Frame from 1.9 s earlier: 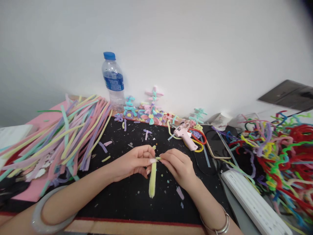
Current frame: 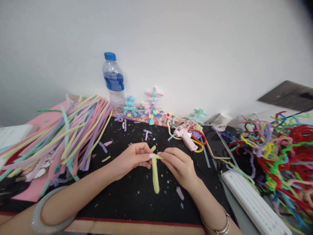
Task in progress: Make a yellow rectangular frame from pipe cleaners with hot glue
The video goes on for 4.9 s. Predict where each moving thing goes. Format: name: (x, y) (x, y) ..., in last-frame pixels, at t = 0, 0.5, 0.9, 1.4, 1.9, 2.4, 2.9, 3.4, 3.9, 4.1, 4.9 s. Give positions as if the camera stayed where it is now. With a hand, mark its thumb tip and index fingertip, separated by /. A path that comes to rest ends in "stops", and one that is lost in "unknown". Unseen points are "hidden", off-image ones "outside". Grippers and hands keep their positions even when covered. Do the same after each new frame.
yellow L-shaped pipe cleaner piece: (155, 173) (151, 174) (149, 172) (147, 172) (148, 172) (150, 172) (149, 170) (149, 172) (149, 172) (149, 170) (150, 162)
left hand: (155, 155)/(151, 157) (158, 157)/(155, 154) (159, 159)/(153, 157) (159, 160)/(154, 159) (158, 159)/(154, 159) (157, 157)/(155, 159) (154, 156)/(153, 157) (156, 159)/(154, 160) (155, 157)/(154, 159) (154, 156)/(153, 158) (153, 150)/(149, 152)

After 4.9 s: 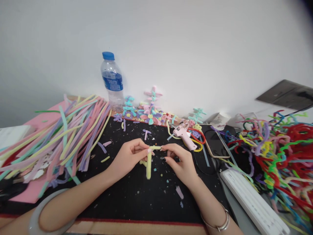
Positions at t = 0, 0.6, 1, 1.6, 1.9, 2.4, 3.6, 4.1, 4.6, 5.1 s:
yellow L-shaped pipe cleaner piece: (149, 162) (168, 143) (171, 142) (169, 144) (166, 146) (163, 147) (163, 148) (163, 148) (169, 144) (166, 146)
yellow L-shaped pipe cleaner piece: (144, 163) (148, 156) (147, 150) (150, 149) (152, 150) (153, 151) stops
left hand: (152, 150)/(148, 152) (151, 153)/(145, 148) (149, 155)/(144, 155) (153, 158)/(153, 154) (152, 160)/(155, 154) (153, 161)/(157, 161) (155, 158)/(155, 158) (155, 156)/(155, 158) (154, 155)/(155, 157) (156, 158)/(156, 161)
right hand: (164, 156)/(161, 150) (172, 146)/(172, 144) (178, 141)/(177, 140) (164, 151)/(165, 144) (164, 150)/(161, 152) (161, 153)/(162, 154) (161, 154)/(163, 155) (161, 154)/(164, 155) (168, 148)/(169, 150) (163, 152)/(166, 153)

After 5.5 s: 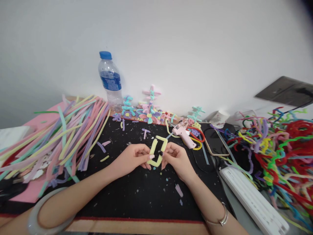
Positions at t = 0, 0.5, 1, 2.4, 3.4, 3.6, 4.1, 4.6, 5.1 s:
yellow L-shaped pipe cleaner piece: (164, 147) (163, 149) (164, 147) (159, 158) (156, 152) (156, 152) (156, 153) (157, 156) (153, 160)
yellow L-shaped pipe cleaner piece: (153, 149) (152, 148) (154, 148) (155, 152) (153, 143) (153, 142) (154, 143) (153, 147) (153, 150)
left hand: (155, 156)/(153, 158) (154, 155)/(153, 158) (154, 157)/(153, 157) (155, 157)/(149, 157) (149, 146)/(148, 138) (148, 146)/(148, 141) (148, 147)/(147, 145) (149, 149)/(148, 147) (147, 147)/(151, 144)
right hand: (161, 152)/(164, 153) (158, 155)/(163, 154) (160, 152)/(165, 152) (166, 147)/(165, 144) (164, 148)/(164, 144) (163, 148)/(163, 143) (163, 149)/(163, 147) (165, 147)/(162, 148) (161, 153)/(158, 152)

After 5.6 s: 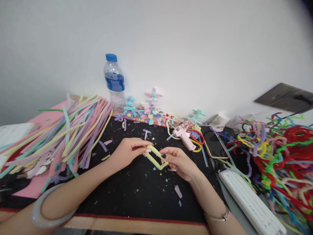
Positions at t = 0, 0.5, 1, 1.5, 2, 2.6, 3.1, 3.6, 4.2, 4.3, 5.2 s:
yellow L-shaped pipe cleaner piece: (155, 162) (155, 162) (153, 166) (154, 163) (155, 153) (164, 148) stops
yellow L-shaped pipe cleaner piece: (155, 151) (155, 151) (154, 154) (154, 152) (151, 140) (150, 149) (150, 151) (151, 147) (152, 149) stops
pink hot glue gun: (183, 134) (183, 134) (183, 134) (183, 134) (183, 134) (182, 134) (190, 131) (173, 149) (174, 149) (174, 148) (180, 141)
left hand: (149, 149)/(153, 145) (149, 149)/(153, 145) (148, 150)/(154, 147) (149, 150)/(150, 148) (146, 140)/(146, 136) (148, 142)/(148, 138) (148, 144)/(147, 140) (149, 146)/(148, 144) (150, 147)/(148, 146) (150, 147)/(148, 146) (148, 145)/(147, 144)
right hand: (163, 156)/(159, 154) (163, 154)/(159, 153) (160, 162)/(163, 166) (162, 156)/(161, 158) (161, 156)/(161, 150) (184, 141)/(188, 131) (187, 138)/(188, 131) (167, 155)/(167, 157) (168, 154)/(170, 158) (168, 154)/(168, 157) (174, 146)/(174, 144)

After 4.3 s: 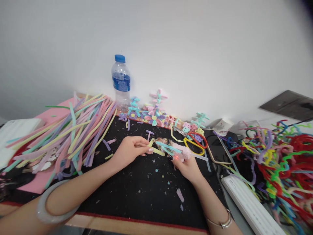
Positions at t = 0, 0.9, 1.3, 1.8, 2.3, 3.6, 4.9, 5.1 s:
yellow L-shaped pipe cleaner piece: (168, 150) (168, 150) (168, 150) (166, 148) (173, 143) (174, 144) (173, 151) (173, 152)
yellow L-shaped pipe cleaner piece: (156, 151) (157, 150) (158, 154) (158, 153) (158, 154) (158, 148) (156, 138) (155, 138)
pink hot glue gun: (179, 151) (184, 143) (188, 135) stops
left hand: (153, 149)/(151, 147) (152, 147)/(150, 145) (154, 150)/(152, 148) (155, 150)/(152, 147) (154, 150)/(152, 148) (153, 150)/(152, 146) (150, 142)/(151, 141) (149, 142)/(150, 141)
right hand: (171, 156)/(171, 159) (178, 149)/(177, 146) (191, 142)/(197, 132) (172, 152)/(171, 152) (175, 147)/(173, 146) (180, 147)/(181, 145) (182, 142)/(178, 143) (182, 142)/(179, 143)

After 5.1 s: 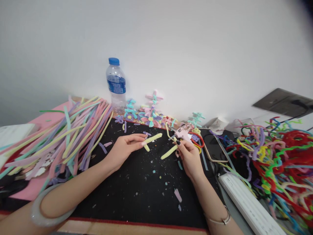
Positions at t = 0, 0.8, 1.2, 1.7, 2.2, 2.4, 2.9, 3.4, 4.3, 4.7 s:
yellow L-shaped pipe cleaner piece: (170, 152) (159, 150) (162, 153) (159, 158) (163, 154) (168, 146) (163, 147) (162, 148) (162, 152) (162, 152)
yellow L-shaped pipe cleaner piece: (152, 139) (152, 136) (152, 138) (148, 142) (156, 159) (157, 167) (158, 159) (157, 156) (156, 145) (156, 145)
left hand: (145, 143)/(146, 142) (144, 144)/(146, 141) (146, 146)/(147, 142) (146, 148)/(146, 147) (150, 156)/(149, 153) (151, 156)/(151, 158) (146, 152)/(152, 155) (146, 151)/(149, 151) (149, 150)/(148, 147) (150, 151)/(148, 147)
right hand: (178, 142)/(175, 143) (168, 152)/(169, 151) (171, 150)/(174, 153) (167, 158)/(169, 156) (167, 154)/(170, 153) (172, 150)/(174, 149) (171, 154)/(170, 154) (170, 155)/(168, 155) (170, 149)/(171, 149) (171, 148)/(171, 149)

